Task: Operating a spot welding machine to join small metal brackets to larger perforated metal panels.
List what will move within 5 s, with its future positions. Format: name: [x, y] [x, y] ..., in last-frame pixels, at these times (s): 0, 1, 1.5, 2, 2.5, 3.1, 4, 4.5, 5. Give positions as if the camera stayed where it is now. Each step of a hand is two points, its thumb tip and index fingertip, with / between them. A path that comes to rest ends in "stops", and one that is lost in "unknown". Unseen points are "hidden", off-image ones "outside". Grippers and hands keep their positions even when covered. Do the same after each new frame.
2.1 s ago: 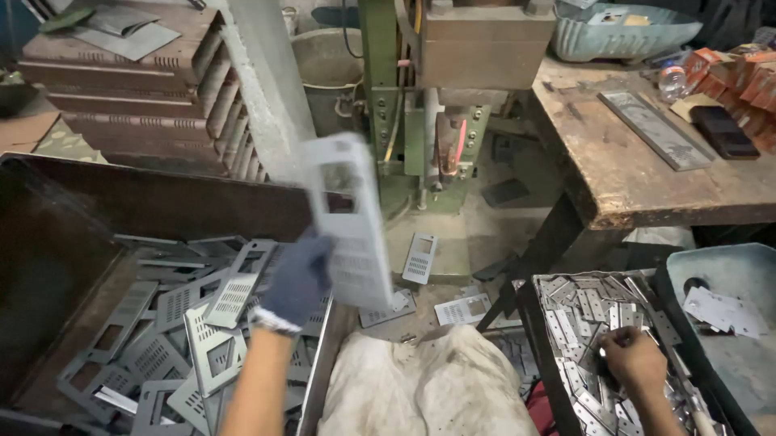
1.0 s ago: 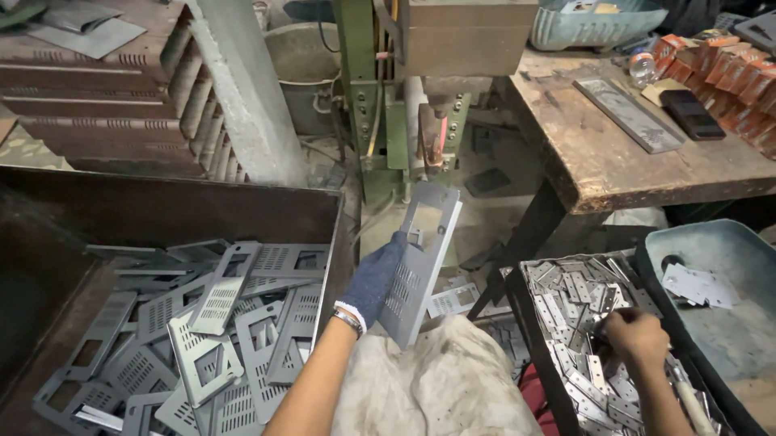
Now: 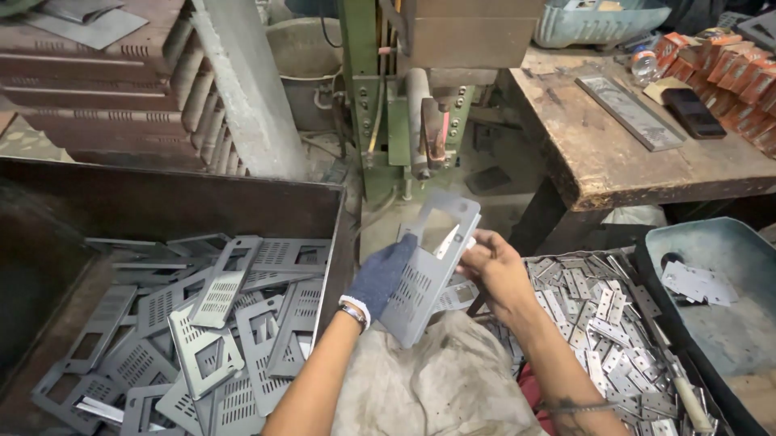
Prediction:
gray perforated metal panel: [428, 266] [425, 268] [437, 234] [410, 218] [408, 216] [405, 209] [409, 123] [403, 112] [398, 115]
small metal hinge bracket: [450, 241] [442, 238] [468, 232] [445, 237] [441, 238] [440, 234] [450, 140] [440, 120] [447, 120]
left hand: [409, 240]/[416, 254] [409, 242]/[412, 253] [443, 265]/[449, 256] [413, 247]/[415, 236] [407, 248]/[407, 234] [404, 237]/[410, 230] [404, 138]/[410, 146] [399, 118]/[395, 119] [401, 124]/[397, 132]
right hand: [464, 251]/[464, 237] [479, 235]/[462, 236] [489, 240]/[485, 244] [472, 248]/[463, 242] [477, 248]/[471, 246] [477, 242]/[473, 243] [496, 143]/[494, 152] [479, 119]/[482, 124] [481, 121]/[489, 132]

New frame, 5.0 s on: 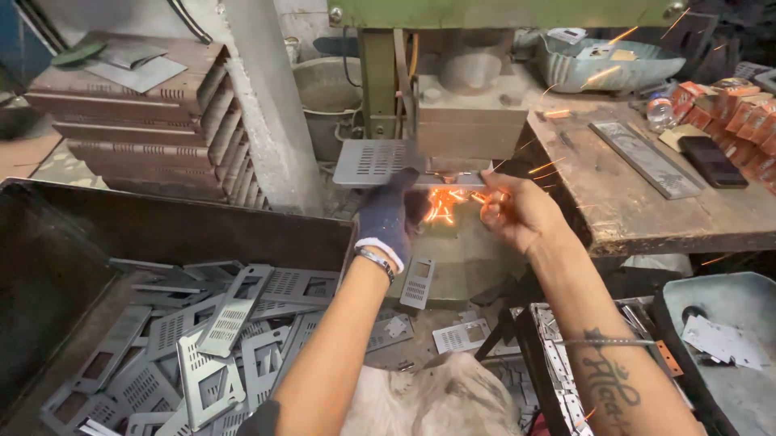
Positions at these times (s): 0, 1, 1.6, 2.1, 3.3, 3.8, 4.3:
gray perforated metal panel: [410, 166] [427, 166] [414, 156] [401, 161] [489, 414] hidden hidden
small metal hinge bracket: [456, 172] [471, 172] [447, 170] [431, 170] hidden hidden hidden
small notched metal plate: [713, 340] [713, 340] [713, 340] [713, 340] [715, 344] [731, 345] outside
left hand: [412, 174]/[408, 182] [400, 175]/[397, 175] [383, 167]/[381, 166] [368, 169]/[370, 160] [448, 402]/[450, 398] unknown
right hand: [490, 174]/[497, 184] [507, 170]/[511, 180] [490, 174]/[494, 182] [474, 173]/[474, 179] [711, 360]/[743, 344] [724, 362]/[755, 342] [769, 364]/outside

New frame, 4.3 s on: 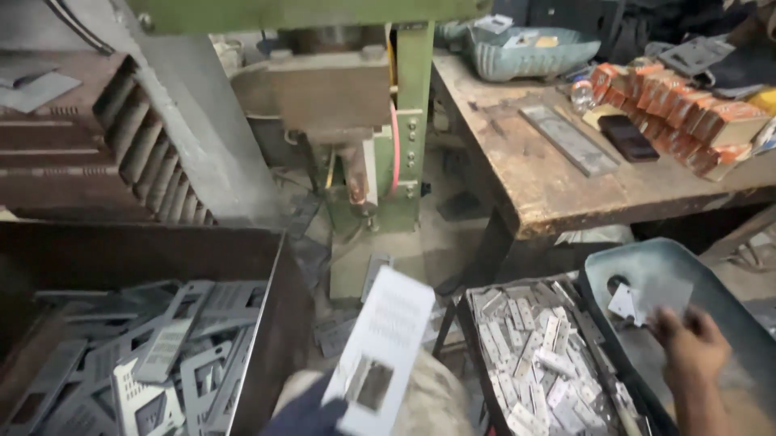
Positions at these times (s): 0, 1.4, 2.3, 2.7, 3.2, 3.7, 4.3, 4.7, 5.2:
gray perforated metal panel: hidden [345, 264] [354, 267] [353, 266] [356, 268] [385, 270] [397, 255] [378, 176] [364, 174]
small metal hinge bracket: hidden [319, 287] [324, 286] [323, 286] [330, 285] [357, 284] [369, 266] [350, 180] [338, 173]
small notched metal plate: [664, 298] [302, 302] [302, 305] [300, 305] [305, 306] [345, 306] [354, 288] [311, 196] [307, 180]
right hand: [661, 314]/[674, 310] [358, 287]/[368, 275] [369, 273]/[378, 260] [368, 273]/[378, 259] [374, 276]/[383, 264] [402, 281]/[410, 269] [419, 267]/[425, 255] [402, 169]/[406, 169] [387, 154]/[389, 156]

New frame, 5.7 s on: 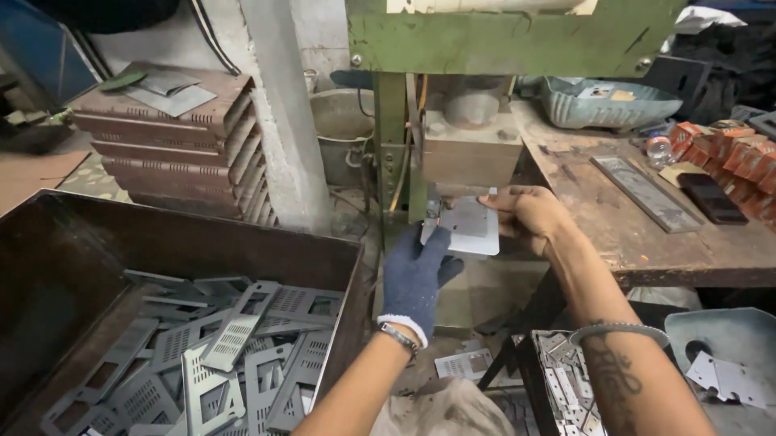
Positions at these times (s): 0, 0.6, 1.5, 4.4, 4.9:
gray perforated metal panel: [464, 218] [465, 205] [465, 198] hidden hidden
gray perforated metal panel: hidden hidden hidden [310, 357] [332, 321]
left hand: [441, 234]/[445, 225] [444, 224]/[447, 216] [438, 225]/[440, 210] [308, 361]/[312, 335] [285, 309]/[314, 296]
right hand: [486, 198]/[485, 199] [487, 190]/[489, 194] [488, 182]/[488, 183] unknown

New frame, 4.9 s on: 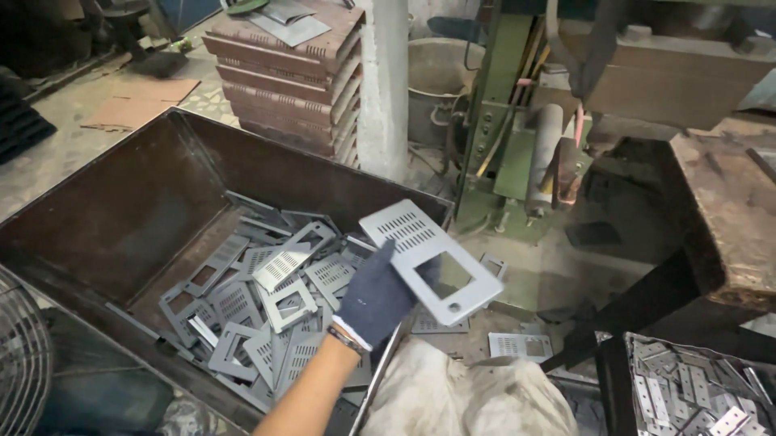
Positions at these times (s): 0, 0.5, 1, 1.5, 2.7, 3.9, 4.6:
gray perforated metal panel: [430, 260] [491, 245] [495, 257] [505, 261] [492, 251] [497, 239] [542, 186]
small metal hinge bracket: hidden hidden [559, 272] [530, 296] [521, 277] [534, 264] [583, 210]
left hand: [389, 239]/[416, 234] [484, 266]/[491, 239] [497, 290]/[503, 265] [506, 298]/[510, 275] [484, 278]/[482, 255] [495, 271]/[495, 248] [541, 212]/[541, 195]

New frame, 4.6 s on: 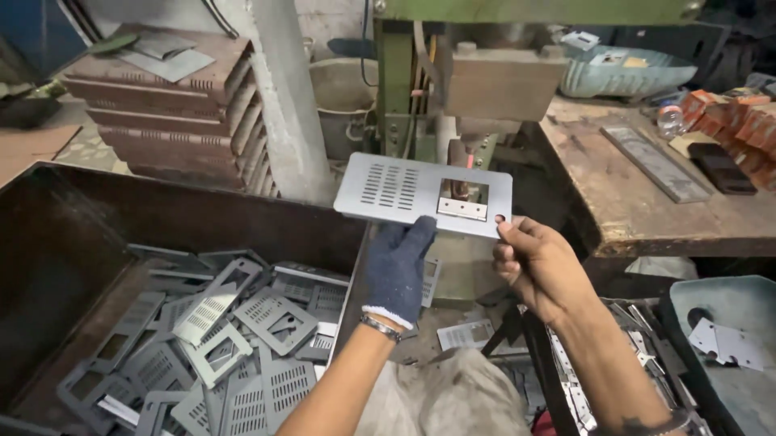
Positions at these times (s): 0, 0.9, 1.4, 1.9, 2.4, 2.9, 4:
gray perforated metal panel: [424, 195] [432, 156] [434, 161] [447, 160] [448, 163] [439, 154] [412, 159]
small metal hinge bracket: [462, 210] [469, 163] [472, 167] [477, 164] [483, 169] [475, 167] [444, 170]
left hand: [426, 219]/[426, 202] [438, 172]/[439, 167] [407, 165]/[407, 161] [416, 167]/[418, 166] [421, 168]/[423, 167] [418, 163]/[417, 159] [388, 160]/[390, 162]
right hand: [504, 222]/[503, 227] [507, 177]/[502, 177] [509, 173]/[505, 177] [516, 172]/[513, 176] [523, 174]/[519, 178] [512, 184]/[510, 187] [487, 175]/[482, 178]

